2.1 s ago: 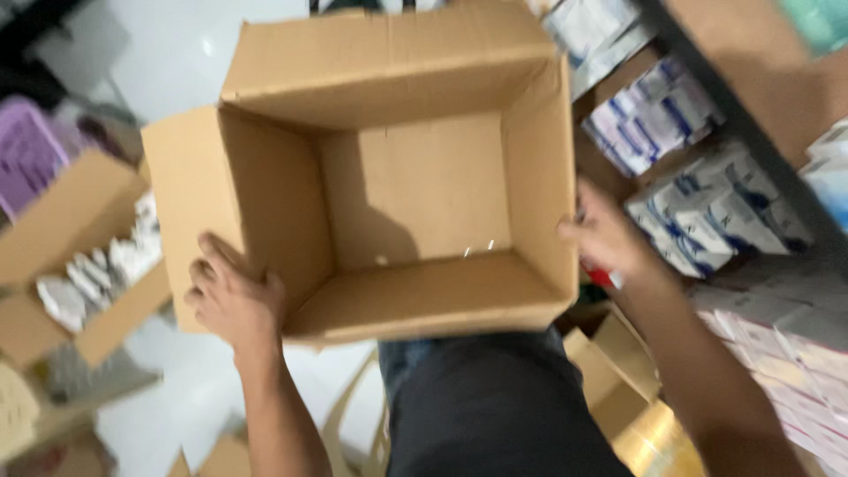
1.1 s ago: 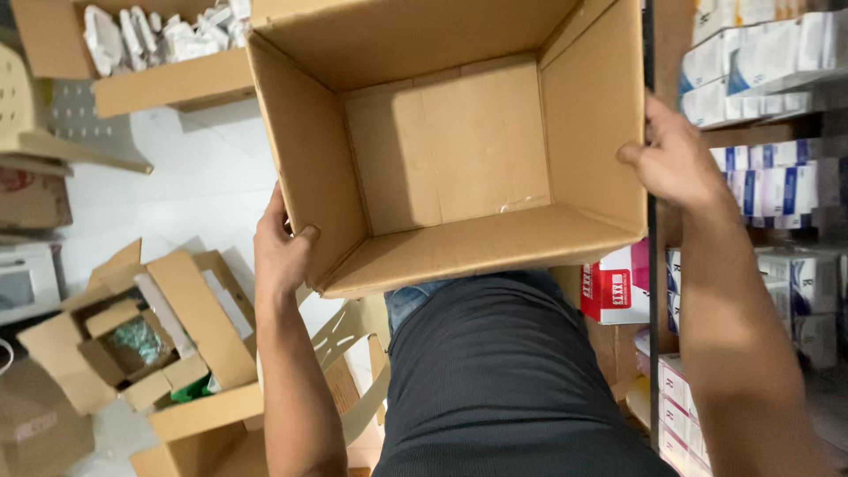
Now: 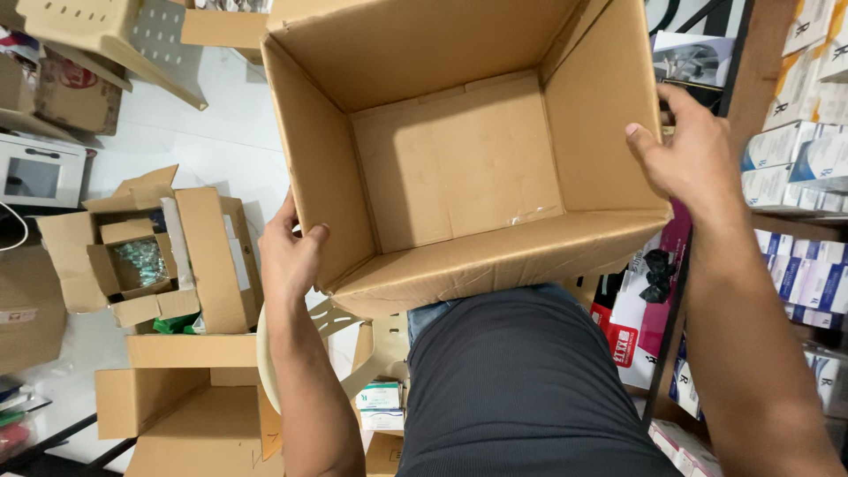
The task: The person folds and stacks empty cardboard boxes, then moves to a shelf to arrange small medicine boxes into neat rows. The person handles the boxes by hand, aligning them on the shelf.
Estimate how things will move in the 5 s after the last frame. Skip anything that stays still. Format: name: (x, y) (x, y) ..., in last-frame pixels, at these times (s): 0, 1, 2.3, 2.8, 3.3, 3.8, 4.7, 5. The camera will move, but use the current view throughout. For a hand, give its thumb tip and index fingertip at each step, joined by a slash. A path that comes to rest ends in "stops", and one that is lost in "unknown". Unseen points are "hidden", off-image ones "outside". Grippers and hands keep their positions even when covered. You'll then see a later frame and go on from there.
large plain cardboard box with printed tape: (461, 156) (445, 148) (504, 146) (521, 165) (543, 179) (548, 204) (449, 172) (419, 171)
left hand: (318, 231)/(303, 177) (310, 224)/(274, 187) (469, 278)/(482, 262) (474, 276)/(481, 273) (471, 297)/(487, 288) (468, 302)/(490, 296) (422, 282)/(426, 265) (438, 260)/(428, 251)
right hand: (630, 126)/(657, 84) (506, 265)/(487, 245) (633, 74)/(664, 24) (651, 82)/(660, 74) (690, 212)/(784, 165) (643, 342)/(668, 331) (581, 263)/(605, 240) (573, 294)/(584, 280)

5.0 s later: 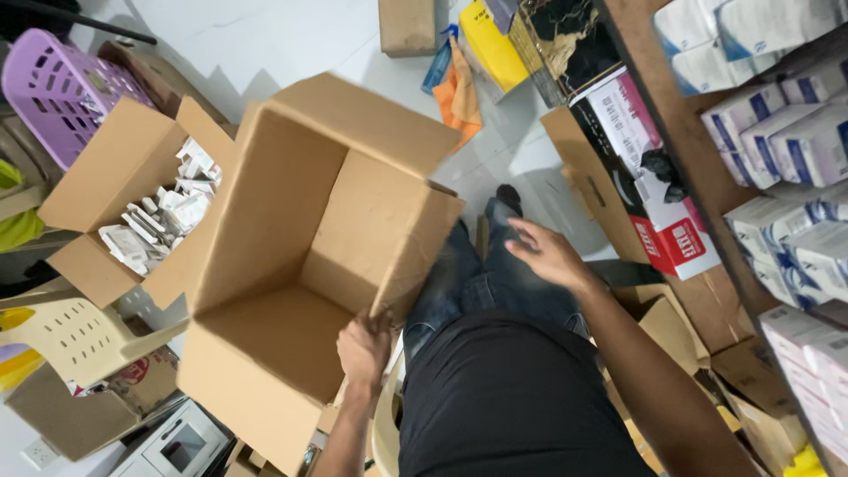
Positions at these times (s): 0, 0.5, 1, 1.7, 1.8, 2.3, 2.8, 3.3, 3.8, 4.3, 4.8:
large plain cardboard box with printed tape: (318, 265) (321, 237) (350, 158) (363, 148) (359, 150) (370, 157) (412, 143) (378, 139) (449, 216) (531, 420) (534, 434)
left hand: (390, 312)/(380, 309) (364, 259)/(348, 263) (367, 187)/(341, 193) (377, 177)/(353, 182) (375, 182)/(351, 187) (382, 222)/(357, 214) (377, 247)/(398, 234) (340, 249)/(368, 233) (356, 303)/(383, 297) (451, 364)/(458, 367) (461, 379)/(501, 347)
right hand: (508, 245)/(511, 220) (573, 243)/(580, 235) (549, 300)/(553, 292) (535, 325)/(540, 321) (538, 314)/(544, 308) (545, 251)/(557, 241) (517, 182)/(566, 160) (502, 205)/(507, 186) (525, 349)/(554, 327) outside (429, 453)/(428, 441)

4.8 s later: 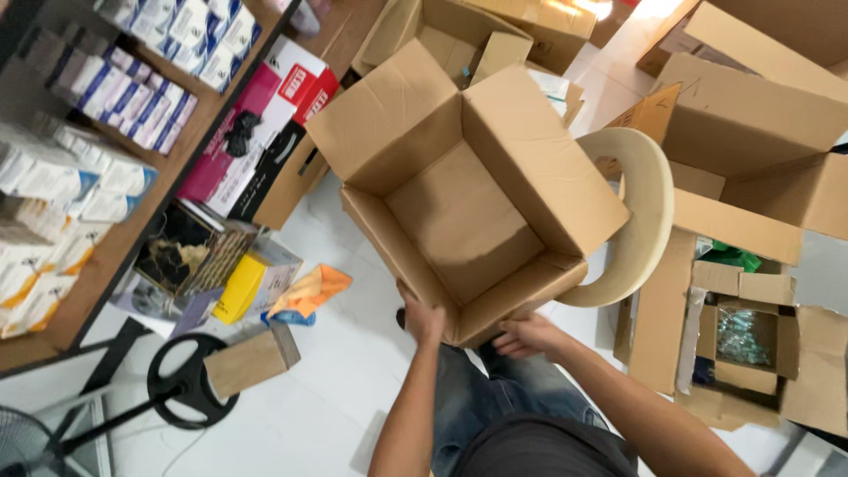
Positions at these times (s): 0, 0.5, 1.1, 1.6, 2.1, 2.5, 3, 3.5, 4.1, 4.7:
large plain cardboard box with printed tape: (464, 219) (469, 210) (502, 172) (499, 182) (490, 191) (478, 202) (492, 189) (485, 188) (491, 197) (492, 188)
left hand: (436, 306)/(396, 282) (428, 275)/(405, 251) (488, 212)/(474, 168) (455, 194)/(467, 158) (397, 195)/(411, 195) (341, 231)/(333, 238) (486, 241)/(470, 200) (477, 242)/(484, 214) (485, 243)/(495, 219) (447, 190)/(461, 192)
right hand: (506, 321)/(499, 321) (565, 252)/(571, 253) (563, 211)/(591, 177) (573, 215)/(573, 179) (592, 219)/(585, 215) (591, 246)/(610, 258) (498, 232)/(522, 196) (488, 235)/(495, 206) (522, 322)/(522, 323) (518, 285)/(520, 288)

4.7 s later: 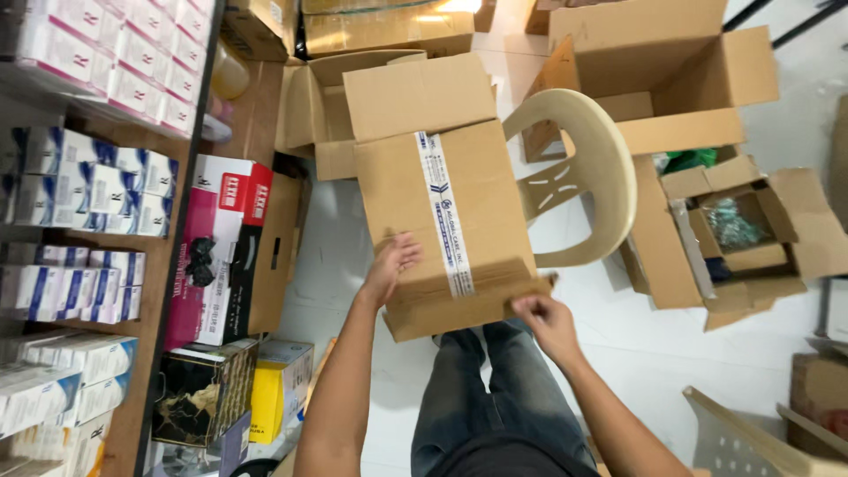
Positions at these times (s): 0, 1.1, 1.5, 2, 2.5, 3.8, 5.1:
large plain cardboard box with printed tape: (444, 215) (414, 217) (424, 238) (425, 230) (413, 279) (343, 159) (715, 86)
left hand: (399, 234)/(413, 230) (451, 295)/(431, 256) (453, 293)/(434, 252) (435, 260)/(417, 237) (419, 355)/(400, 391) (336, 320)/(314, 307) (639, 129)/(601, 132)
right hand: (514, 301)/(514, 303) (456, 87)/(472, 83) (467, 177)/(471, 140) (460, 177)/(473, 126) (454, 228)/(434, 152) (538, 67)/outside (797, 117)/(839, 97)

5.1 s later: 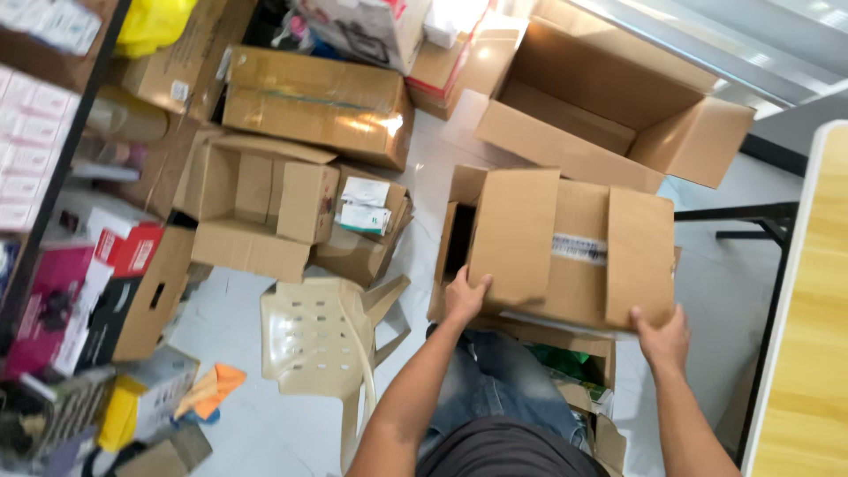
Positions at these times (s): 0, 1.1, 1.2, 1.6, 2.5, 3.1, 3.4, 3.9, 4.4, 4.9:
large plain cardboard box with printed tape: (572, 252) (527, 229) stops
beige plastic chair: (325, 344) (288, 442) (277, 471) outside hidden hidden hidden hidden hidden hidden
cardboard box printed DO NOT STEP / HANDLE WITH CARE: (258, 205) (258, 205) (258, 205) (258, 205) (258, 205) (249, 186) (242, 179) (246, 191) (243, 197) (249, 200)
left hand: (493, 276)/(469, 262) outside outside outside (206, 272)/(202, 277) (187, 216)/(195, 221) (189, 164)/(180, 171) (165, 181)/(155, 181) (165, 185)/(158, 193) (159, 206)/(174, 176)
right hand: (633, 307)/(680, 295) (371, 461)/(371, 452) outside/(365, 475) (350, 411)/(339, 396) (281, 219)/(286, 210) (255, 160)/(269, 130) (279, 157)/(300, 153) (291, 151)/(309, 153) (249, 190)/(253, 165) (252, 202)/(249, 176)

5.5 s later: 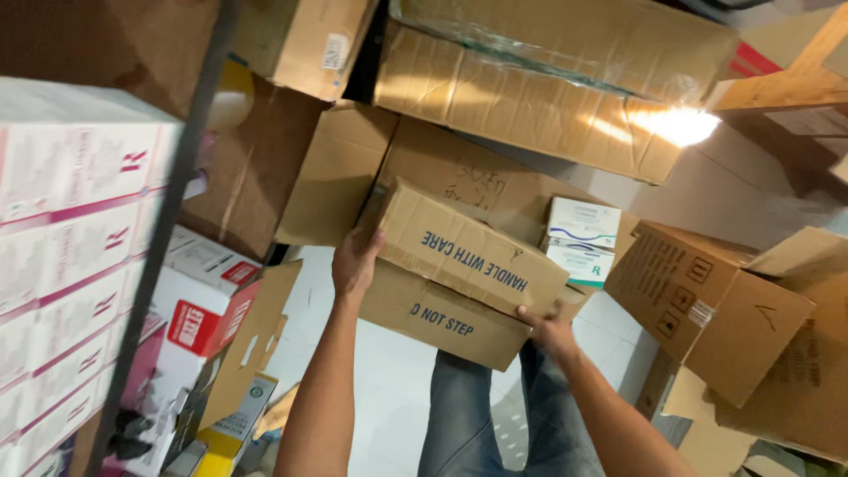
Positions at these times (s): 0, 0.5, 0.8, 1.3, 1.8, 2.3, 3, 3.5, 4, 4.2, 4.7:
cardboard box printed DO NOT STEP / HANDLE WITH CARE: (457, 278) (453, 323) (480, 386) outside (818, 446) outside outside hidden hidden hidden hidden
left hand: (384, 237)/(372, 234) (358, 308)/(357, 301) (360, 421)/(366, 395) outside outside outside/(778, 247) unknown
right hand: (524, 307)/(548, 291) (542, 344)/(549, 324) (609, 422)/(611, 377) outside outside outside unknown

